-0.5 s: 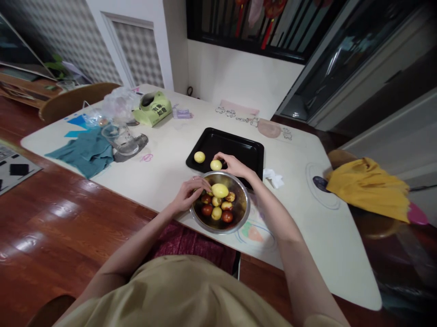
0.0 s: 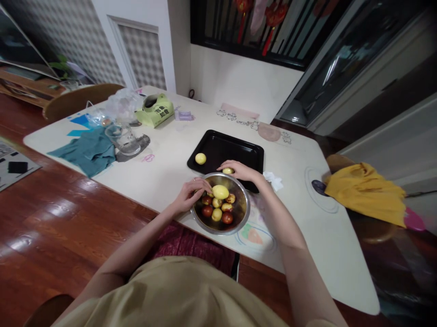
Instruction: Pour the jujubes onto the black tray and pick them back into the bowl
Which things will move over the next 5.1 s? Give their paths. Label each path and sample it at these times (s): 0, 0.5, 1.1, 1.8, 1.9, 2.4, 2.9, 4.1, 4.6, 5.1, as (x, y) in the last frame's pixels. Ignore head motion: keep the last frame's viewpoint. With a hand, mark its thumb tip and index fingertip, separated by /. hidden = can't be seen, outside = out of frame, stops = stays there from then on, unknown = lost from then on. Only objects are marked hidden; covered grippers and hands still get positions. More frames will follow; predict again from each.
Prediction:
yellow lemon-like fruit: (228, 171) (229, 178) (212, 205) (202, 200) (202, 200) (202, 200) (204, 203) stops
yellow lemon-like fruit: (201, 159) (201, 159) (201, 159) (201, 159) (201, 159) (200, 159) (203, 158) (235, 197) stops
left hand: (205, 190)/(212, 196) (205, 190)/(212, 196) (201, 188)/(206, 192) (202, 188)/(208, 193) (202, 188)/(208, 193) (195, 189)/(204, 191) (200, 195)/(210, 198) (202, 201)/(209, 203) (201, 199)/(209, 202) (202, 203)/(213, 203)
right hand: (223, 174)/(218, 170) (225, 188)/(222, 176) (215, 210)/(203, 208) (208, 171)/(200, 162) (208, 171)/(198, 158) (203, 168)/(193, 155) (204, 165)/(200, 156) (236, 207)/(230, 195) (235, 211)/(228, 196) (232, 212)/(228, 196)

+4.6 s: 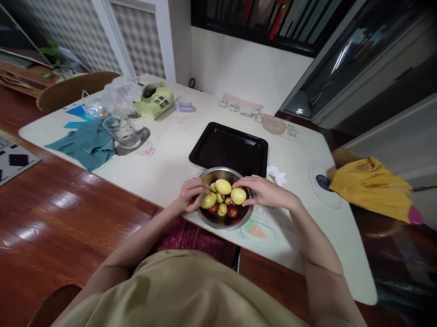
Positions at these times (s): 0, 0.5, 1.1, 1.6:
left hand: (204, 194)/(212, 197) (206, 198)/(217, 198) (211, 200)/(218, 196) (216, 215)/(220, 198)

